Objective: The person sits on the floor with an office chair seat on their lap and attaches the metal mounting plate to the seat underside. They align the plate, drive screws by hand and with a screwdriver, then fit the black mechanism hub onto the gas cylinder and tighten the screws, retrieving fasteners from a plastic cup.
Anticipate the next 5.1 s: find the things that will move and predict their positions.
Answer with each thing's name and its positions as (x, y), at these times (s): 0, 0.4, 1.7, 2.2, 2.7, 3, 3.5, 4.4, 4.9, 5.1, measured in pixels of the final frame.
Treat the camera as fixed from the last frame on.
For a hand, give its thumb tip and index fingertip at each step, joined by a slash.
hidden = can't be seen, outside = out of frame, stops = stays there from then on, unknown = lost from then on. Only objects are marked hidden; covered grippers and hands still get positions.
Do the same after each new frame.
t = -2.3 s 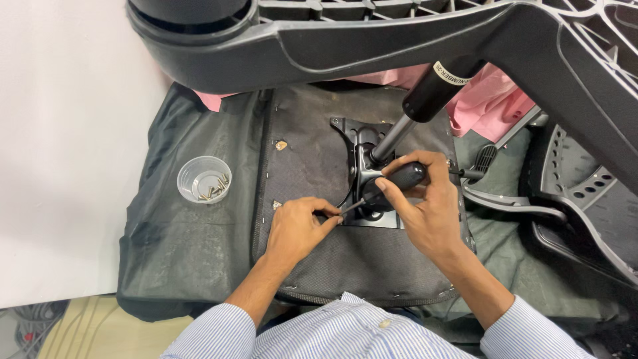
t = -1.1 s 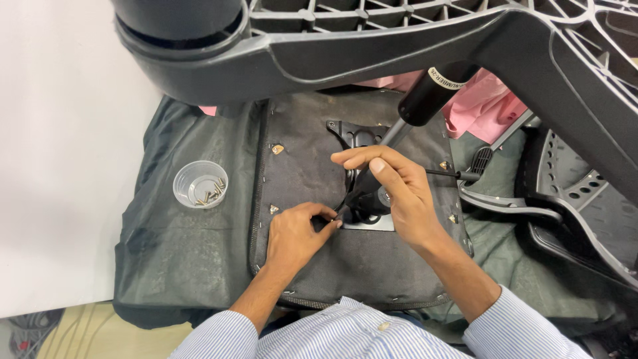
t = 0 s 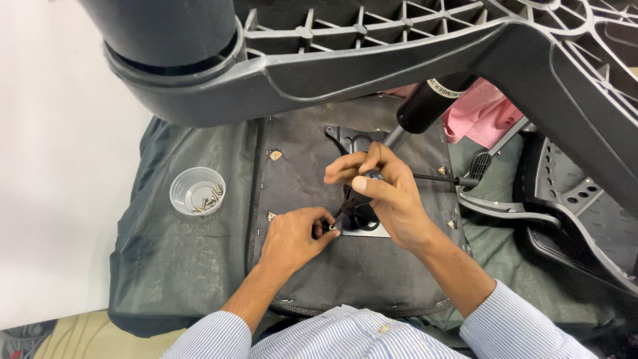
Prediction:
black-handled screwdriver: (356, 197) (347, 201) (357, 189) (354, 208) (357, 220) (366, 215) (368, 199) (370, 195) (367, 188) (366, 190)
left hand: (337, 234)/(329, 222) (337, 231)/(329, 221) (371, 206)/(362, 157) (384, 201)/(359, 174) (381, 217)/(382, 190) (385, 215)/(390, 186) (384, 213)/(383, 172) (392, 204)/(387, 172) (380, 194)/(381, 170) (385, 197)/(380, 172)
right hand: (359, 180)/(368, 174) (355, 184)/(336, 196) (369, 181)/(343, 180) (358, 199)/(367, 184) (357, 197)/(355, 174) (368, 188)/(361, 171) (385, 187)/(359, 163) (384, 185)/(357, 168) (382, 176)/(356, 162) (381, 176)/(352, 164)

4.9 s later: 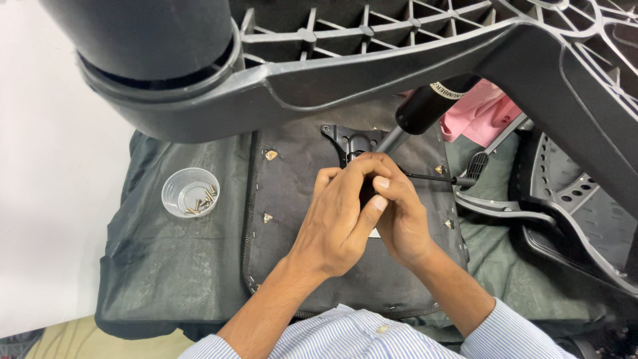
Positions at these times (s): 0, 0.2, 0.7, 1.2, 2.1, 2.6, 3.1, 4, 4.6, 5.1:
black-handled screwdriver: (367, 192) (366, 194) (367, 202) (374, 202) (374, 202) (366, 204) (358, 197) (360, 198) (358, 198) (351, 187)
left hand: (381, 199)/(382, 174) (387, 202)/(380, 176) (388, 209)/(376, 185) (397, 217)/(374, 174) (398, 215)/(388, 180) (392, 219)/(380, 181) (373, 200)/(378, 182) (378, 204)/(376, 181) (379, 211)/(369, 180) (358, 193)/(357, 168)
right hand: (383, 180)/(355, 164) (382, 180)/(351, 167) (382, 188)/(346, 175) (393, 182)/(350, 177) (394, 183)/(354, 175) (385, 185)/(349, 175) (376, 180)/(345, 170) (382, 186)/(350, 178) (374, 184)/(343, 170) (372, 177)/(344, 149)

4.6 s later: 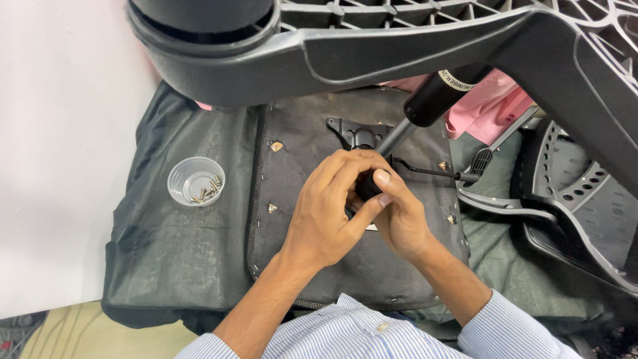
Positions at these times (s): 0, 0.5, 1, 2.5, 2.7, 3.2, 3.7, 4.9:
black-handled screwdriver: (366, 186) (359, 176) (361, 183) (365, 193) (363, 193) (369, 185) (379, 199) (370, 201)
left hand: (387, 199)/(378, 168) (367, 181)/(366, 157) (340, 228)/(343, 213) (339, 225)/(332, 216) (339, 225)/(331, 216) (338, 227)/(334, 221) (338, 228)/(334, 219) (337, 228)/(329, 218)
right hand: (382, 174)/(351, 160) (380, 167)/(352, 139) (384, 155)/(365, 169) (373, 175)/(377, 172) (370, 172)/(379, 168) (390, 165)/(366, 169) (383, 173)/(392, 178) (367, 190)/(383, 185)

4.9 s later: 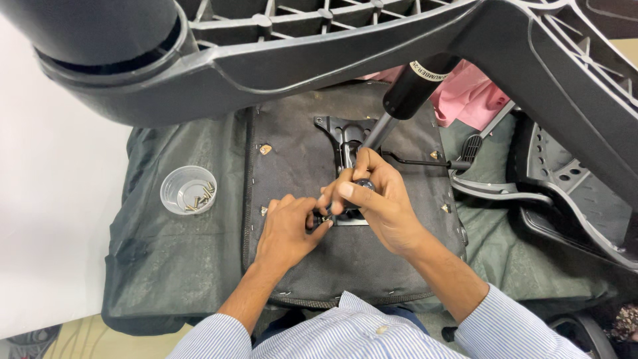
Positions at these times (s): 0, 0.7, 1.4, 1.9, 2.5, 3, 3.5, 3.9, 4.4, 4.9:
black-handled screwdriver: (352, 197) (345, 190) (362, 184) (353, 190) (358, 190) (354, 197) (369, 184) (356, 180) (353, 192) (358, 188)
left hand: (328, 225)/(320, 217) (327, 228)/(324, 217) (328, 209)/(332, 181) (370, 199)/(362, 166) (368, 192)/(374, 166) (371, 198)/(374, 182) (362, 204)/(380, 171) (361, 183)/(372, 161) (373, 200)/(368, 176) (375, 196)/(368, 171)
right hand: (347, 187)/(364, 180) (354, 180)/(341, 173) (383, 167)/(359, 172) (375, 179)/(357, 177) (370, 176)/(348, 168) (363, 183)/(345, 177) (358, 192)/(347, 179) (375, 169)/(347, 170) (366, 183)/(339, 177) (374, 179)/(345, 176)

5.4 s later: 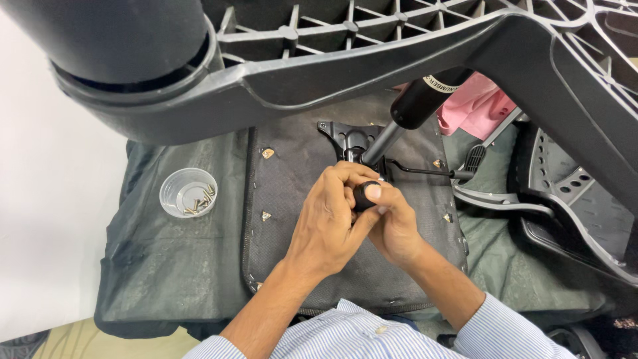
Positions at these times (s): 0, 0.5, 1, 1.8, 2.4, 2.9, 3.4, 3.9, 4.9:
black-handled screwdriver: (363, 196) (365, 192) (367, 194) (364, 189) (358, 195) (359, 193) (356, 197) (354, 208) (353, 198)
left hand: (381, 205)/(361, 179) (383, 198)/(378, 178) (386, 205)/(376, 180) (374, 194)/(373, 175) (377, 201)/(365, 171) (333, 229)/(330, 218) (332, 229)/(325, 220) (330, 231)/(327, 223) (325, 232)/(331, 217)
right hand: (373, 189)/(351, 199) (378, 181)/(357, 196) (375, 181)/(355, 194) (381, 175)/(353, 185) (368, 182)/(342, 183) (369, 169)/(364, 176) (375, 184)/(350, 191) (351, 199)/(366, 191) (357, 183)/(358, 177)

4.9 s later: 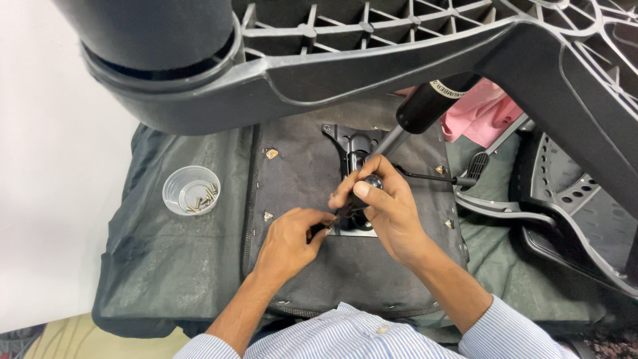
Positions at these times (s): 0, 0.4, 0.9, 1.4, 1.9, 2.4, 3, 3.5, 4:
black-handled screwdriver: (356, 199) (358, 191) (353, 198) (358, 190) (351, 201) (362, 196) (367, 193) (372, 184) (356, 180)
left hand: (326, 233)/(332, 218) (333, 238)/(334, 218) (328, 234)/(336, 221) (362, 218)/(348, 156) (369, 203)/(366, 174) (385, 196)/(386, 167) (388, 185)/(382, 183) (392, 176)/(386, 188) (378, 174)/(381, 148)
right hand: (361, 184)/(362, 179) (376, 172)/(348, 180) (359, 178)/(366, 173) (379, 173)/(354, 178) (359, 190)/(350, 175) (390, 176)/(369, 162) (396, 172)/(351, 169) (399, 184)/(361, 172) (349, 216)/(345, 196)

